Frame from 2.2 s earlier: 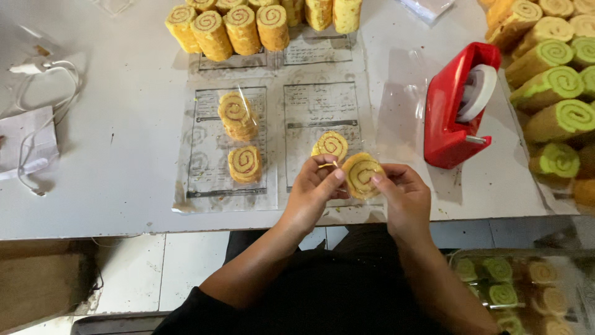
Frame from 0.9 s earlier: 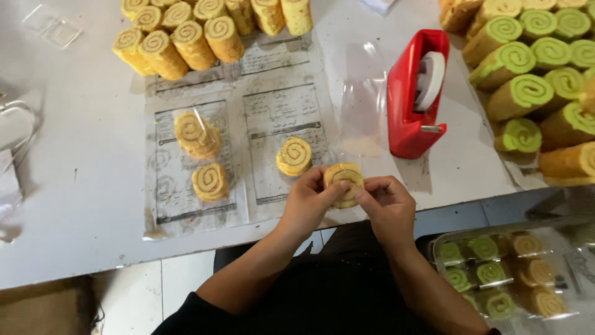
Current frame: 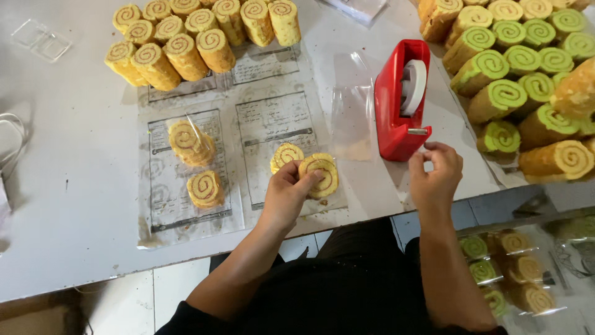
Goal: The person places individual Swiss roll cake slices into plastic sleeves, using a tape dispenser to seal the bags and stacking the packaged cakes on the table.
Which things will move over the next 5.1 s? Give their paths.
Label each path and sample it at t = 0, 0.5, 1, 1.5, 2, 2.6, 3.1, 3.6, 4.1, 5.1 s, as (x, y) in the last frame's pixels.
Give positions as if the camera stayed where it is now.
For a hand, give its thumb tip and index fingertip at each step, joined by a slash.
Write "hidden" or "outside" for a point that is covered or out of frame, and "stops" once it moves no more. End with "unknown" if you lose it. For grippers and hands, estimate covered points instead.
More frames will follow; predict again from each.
yellow Swiss roll slice in clear plastic: (319, 176) (307, 184) (271, 201) (199, 181) stops
yellow Swiss roll slice: (287, 157) (287, 157) (287, 157) (287, 157) (287, 157) (287, 157) (285, 159) (293, 145) (275, 167) (282, 190)
clear plastic sleeve: hidden hidden hidden hidden hidden (279, 179) (250, 195) (255, 195) (271, 176) (281, 193)
left hand: (321, 172)/(317, 169) (310, 186)/(303, 181) (270, 199)/(269, 192) (191, 188)/(186, 185) (223, 184)/(222, 180) (252, 170)/(265, 156) (233, 186)/(230, 162) (230, 184)/(228, 159) (258, 187)/(259, 163) (252, 189)/(276, 172)
right hand: (419, 155)/(418, 166) (322, 180)/(332, 188) (275, 192)/(285, 198) (200, 183)/(218, 169) (344, 141)/(359, 129) (294, 189)/(294, 179) (277, 179)/(293, 146) (287, 156)/(299, 145) (267, 182)/(284, 155) (297, 191)/(282, 190)

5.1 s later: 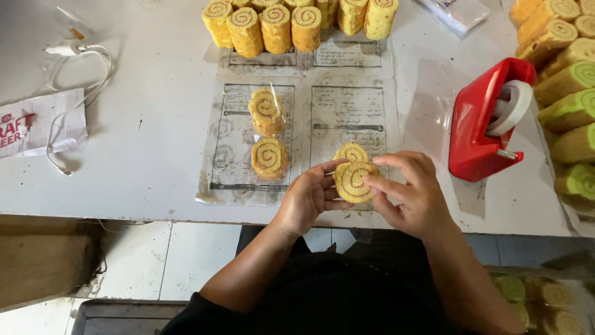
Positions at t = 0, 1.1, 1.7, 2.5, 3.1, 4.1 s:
yellow Swiss roll slice: (356, 181) (360, 174) (356, 172) (354, 172) (346, 166) (363, 176)
clear plastic sleeve: (353, 183) (363, 177) (362, 175) (361, 174) (353, 170) (363, 176)
left hand: (323, 173)/(347, 161) (351, 179)/(349, 161) (347, 177)/(344, 156) (345, 177)/(343, 155) (335, 172)/(334, 150) (342, 174)/(351, 161)
right hand: (375, 185)/(362, 180) (352, 192)/(385, 181) (383, 189)/(382, 170) (359, 192)/(395, 171) (375, 204)/(364, 202) (381, 175)/(389, 179)

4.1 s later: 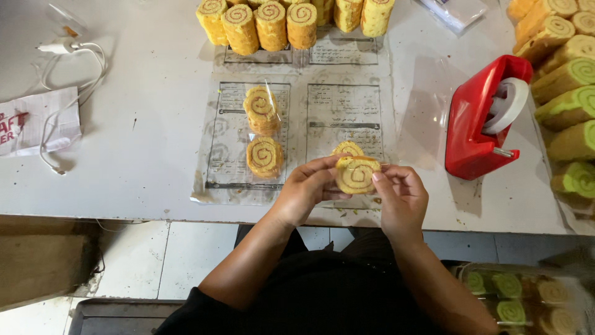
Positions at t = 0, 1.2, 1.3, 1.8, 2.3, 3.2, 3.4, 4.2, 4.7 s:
yellow Swiss roll slice: (358, 175) (373, 189) (387, 175) (423, 184) (422, 183) (412, 184) (399, 185) (261, 148) (259, 147)
clear plastic sleeve: (358, 175) (370, 187) (383, 174) (423, 181) (423, 180) (413, 182) (399, 182) (261, 148) (259, 147)
left hand: (337, 173)/(347, 160) (358, 169)/(353, 171) (367, 163)/(359, 157) (424, 183)/(417, 178) (425, 180)/(415, 177) (410, 185)/(398, 178) (400, 189)/(385, 180) (245, 152)/(236, 146) (281, 155)/(282, 148)
right hand: (376, 174)/(385, 177) (372, 190)/(374, 183) (388, 171)/(392, 167) (430, 184)/(432, 186) (497, 144)/(497, 149) (428, 193)/(437, 203) (407, 186)/(425, 198) (270, 153)/(280, 144) (402, 142)/(416, 136)

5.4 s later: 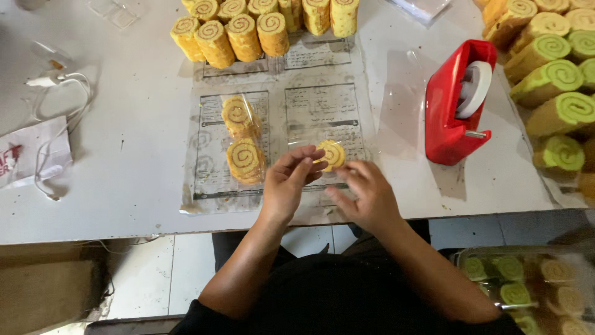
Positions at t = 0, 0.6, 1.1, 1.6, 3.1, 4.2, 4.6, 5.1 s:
yellow Swiss roll slice: (329, 154) (338, 159) (324, 179) (325, 186) (335, 183) (314, 173) (329, 181) (343, 172)
clear plastic sleeve: (318, 163) (288, 174) (324, 182) (325, 189) (340, 186) (326, 178) (333, 181) (338, 173)
left hand: (308, 161)/(314, 149) (292, 182)/(293, 147) (313, 185)/(314, 156) (313, 185)/(319, 166) (328, 184)/(329, 182) (308, 171)/(309, 173) (325, 182)/(324, 177) (312, 178)/(309, 166)
right hand: (326, 189)/(335, 174) (336, 185)/(354, 128) (325, 203)/(328, 140) (343, 186)/(334, 181) (331, 200)/(358, 173) (337, 208)/(332, 209) (346, 179)/(353, 184) (357, 172)/(366, 174)

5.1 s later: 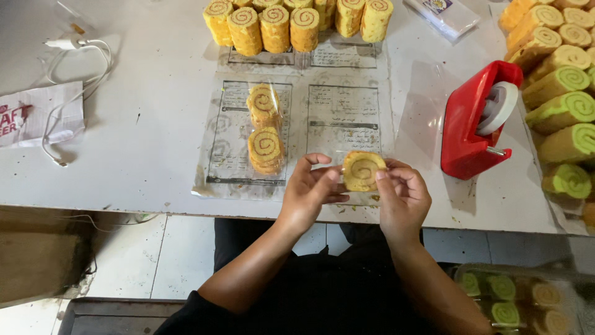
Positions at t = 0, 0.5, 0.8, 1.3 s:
yellow Swiss roll slice: (363, 171) (372, 177) (372, 177) (388, 172)
clear plastic sleeve: (359, 171) (370, 177) (371, 177) (382, 173)
left hand: (334, 173)/(329, 161) (351, 179)/(350, 183) (353, 178)/(349, 184) (372, 185)/(353, 157)
right hand: (378, 172)/(385, 176) (383, 172)/(409, 166) (384, 175)/(405, 161) (396, 170)/(419, 156)

